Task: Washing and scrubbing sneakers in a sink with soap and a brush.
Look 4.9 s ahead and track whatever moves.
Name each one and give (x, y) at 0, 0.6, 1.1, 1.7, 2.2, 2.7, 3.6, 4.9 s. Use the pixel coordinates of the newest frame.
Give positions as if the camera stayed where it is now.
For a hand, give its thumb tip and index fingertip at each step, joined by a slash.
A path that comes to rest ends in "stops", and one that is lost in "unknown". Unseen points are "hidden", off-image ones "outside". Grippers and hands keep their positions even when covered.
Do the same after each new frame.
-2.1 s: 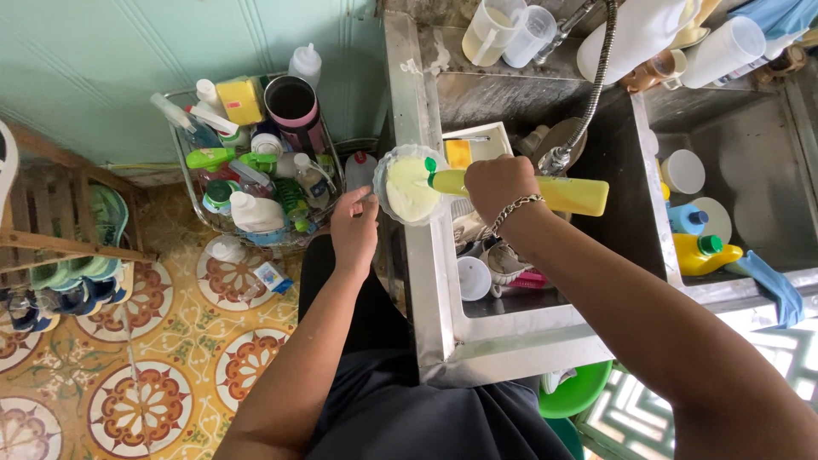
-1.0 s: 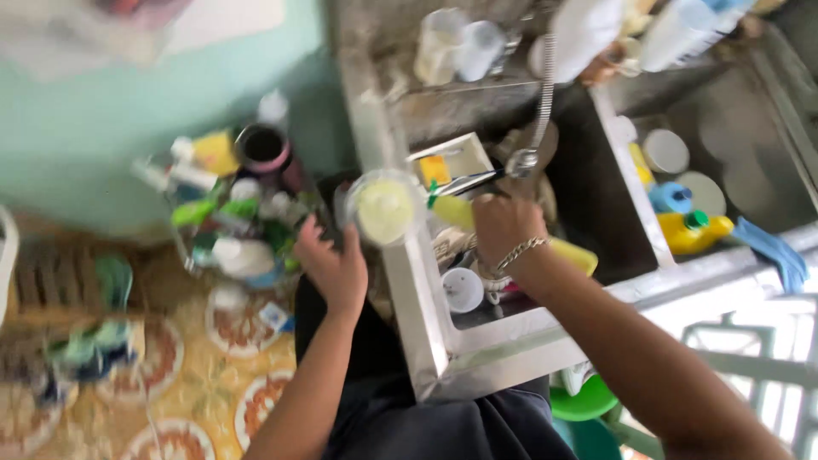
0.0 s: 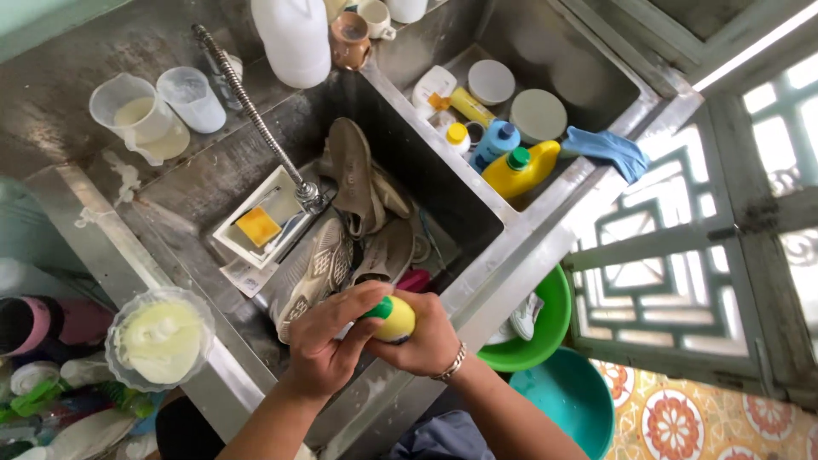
slim yellow dish soap bottle with green cap: (391, 319) (445, 197) (495, 149) (474, 148) (455, 147) stops
left hand: (378, 318)/(378, 290) (379, 231)/(384, 220) (272, 133)/(250, 96) (297, 195)/(298, 194) (331, 228)/(337, 235) (316, 208)/(327, 201) (321, 225)/(319, 215) (340, 219)/(332, 211)
right hand: (365, 340)/(373, 315) (422, 195)/(432, 180) (469, 142)/(486, 140) (467, 160)/(475, 164) (342, 215)/(343, 201) (321, 232)/(314, 238) (326, 215)/(337, 194) (299, 211)/(284, 192)

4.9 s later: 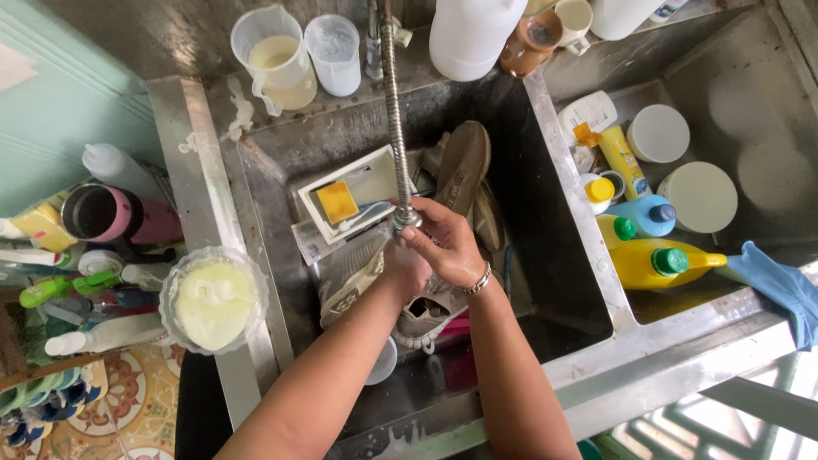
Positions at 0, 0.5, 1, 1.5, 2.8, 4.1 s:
beige sneaker with patterned tread sole: (355, 275) (355, 275) (355, 275) (378, 274) outside outside
pink scrub brush: (455, 326) (455, 326) (469, 324) (476, 305) (209, 395) (204, 353)
left hand: (434, 233)/(429, 217) (408, 108)/(414, 109) (386, 147)/(379, 138) (374, 293)/(343, 264) outside/(377, 386) outside/(360, 449)
right hand: (404, 235)/(397, 202) (451, 216)/(441, 220) (480, 328)/(486, 317) (489, 308)/(494, 298) (277, 372)/(237, 341) (258, 337)/(257, 296)

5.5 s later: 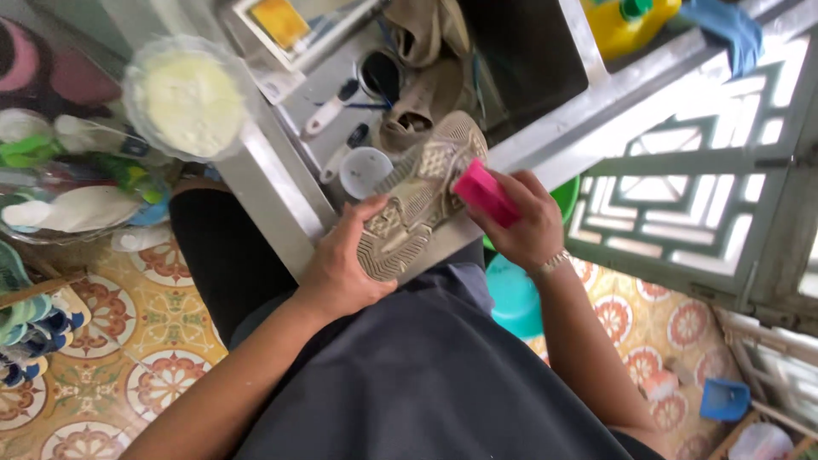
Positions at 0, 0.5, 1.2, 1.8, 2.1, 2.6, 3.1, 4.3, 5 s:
pink scrub brush: (486, 194) (481, 183) (461, 194) (484, 183) (491, 182) (468, 206) (446, 225) (421, 232) (471, 172)
left hand: (396, 275)/(381, 198) (402, 272)/(380, 205) (403, 272)/(380, 206) (402, 269)/(380, 204) (401, 268)/(377, 209) (403, 268)/(378, 209) (403, 270)/(380, 209) stops
right hand: (473, 208)/(491, 174) (462, 200)/(482, 186) (451, 207)/(470, 202) (463, 206)/(479, 197) (469, 205)/(476, 192) (450, 224)/(459, 203) (457, 221)/(464, 204) (432, 228)/(445, 207) (448, 203)/(466, 197)

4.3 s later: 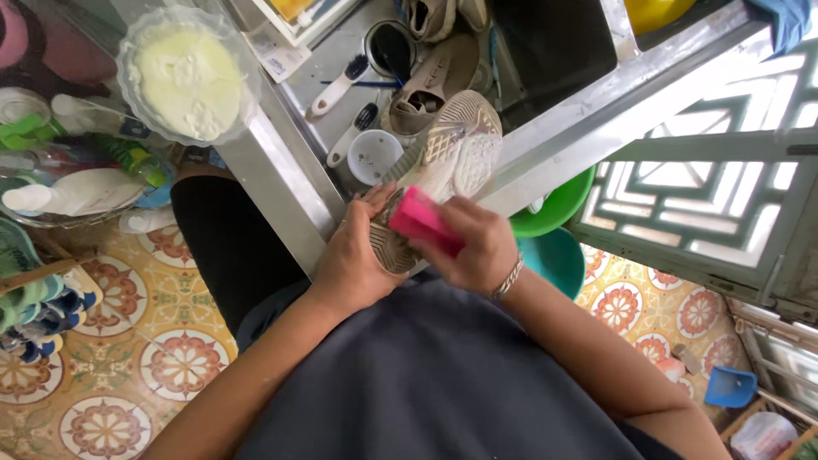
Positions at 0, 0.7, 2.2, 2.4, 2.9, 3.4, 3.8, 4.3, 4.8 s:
pink scrub brush: (427, 222) (480, 158) (427, 206) (453, 178) (418, 231) (396, 251) (422, 221) (420, 264) (454, 220)
left hand: (414, 260)/(382, 205) (414, 259)/(385, 206) (419, 255)/(386, 192) (422, 253)/(387, 182) (418, 256)/(388, 183) (416, 253)/(385, 181) (413, 253)/(384, 181) (424, 243)/(383, 183) (425, 247)/(381, 181)
right hand: (438, 218)/(452, 196) (455, 191)/(474, 184) (436, 224)/(446, 216) (433, 213)/(449, 203) (425, 248)/(425, 229) (408, 252)/(420, 232) (411, 253)/(419, 235) (427, 264)/(439, 239) (437, 237)/(462, 240)

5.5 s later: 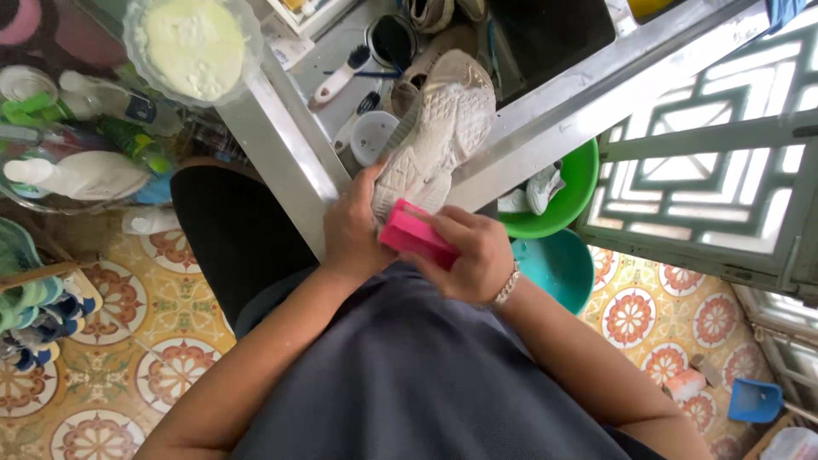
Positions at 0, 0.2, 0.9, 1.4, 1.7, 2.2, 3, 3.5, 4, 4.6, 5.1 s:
beige sneaker with patterned tread sole: (433, 142) (431, 146) (432, 146) (432, 149) (431, 144) (432, 145) (432, 149) (427, 147) (431, 143) (411, 154) (398, 175)
pink scrub brush: (418, 235) (439, 207) (445, 200) (431, 222) (439, 213) (446, 208) (468, 199) (444, 228) (417, 251) (516, 169) (543, 167)
left hand: (430, 227)/(385, 163) (425, 229)/(384, 166) (416, 231)/(384, 169) (420, 230)/(384, 170) (416, 224)/(383, 167) (423, 230)/(385, 165) (418, 229)/(383, 166) (419, 230)/(381, 165) (419, 222)/(378, 166) (405, 222)/(371, 152) (371, 238)/(426, 102)
right hand: (427, 228)/(440, 214) (438, 213)/(455, 205) (435, 225)/(451, 208) (436, 220)/(446, 194) (440, 215)/(453, 187) (434, 218)/(450, 217) (442, 224)/(457, 216) (434, 241)/(450, 225) (422, 250)/(433, 224) (501, 174)/(510, 155) (529, 180)/(543, 127)

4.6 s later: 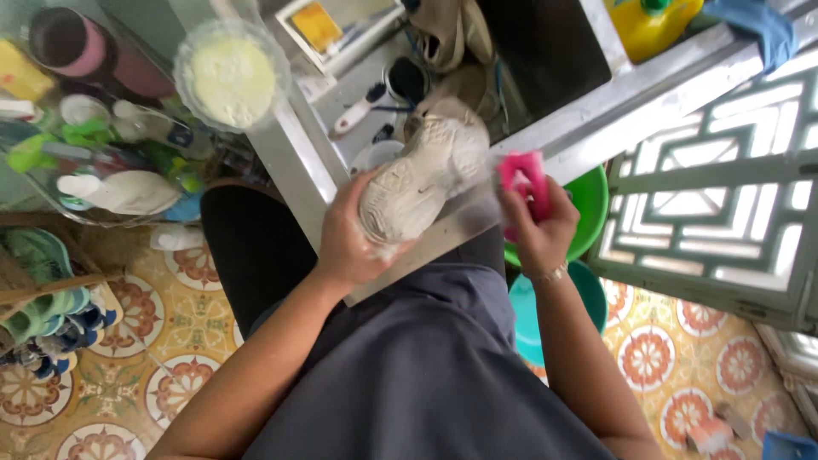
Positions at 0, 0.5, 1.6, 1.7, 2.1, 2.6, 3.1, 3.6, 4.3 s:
beige sneaker with patterned tread sole: (424, 171) (411, 181) (509, 151) (515, 150) (506, 156) (515, 164) (515, 166) (510, 165) (499, 167)
pink scrub brush: (523, 189) (544, 185) (574, 134) (605, 107) (554, 154) (590, 127) (609, 104) (582, 122) (579, 111)
left hand: (417, 232)/(389, 167) (386, 234)/(436, 121) (567, 55)/(547, 72) (557, 49)/(548, 68) (559, 44)/(547, 81) (564, 42)/(550, 80) (562, 38)/(542, 76) (542, 37)/(530, 82) (523, 50)/(505, 92)
right hand: (508, 194)/(517, 177) (531, 196)/(545, 150) (538, 144)/(582, 115) (553, 129)/(593, 114) (529, 160)/(573, 135) (545, 150)/(584, 120) (552, 126)/(589, 107) (542, 134)/(583, 125) (531, 131)/(567, 115)

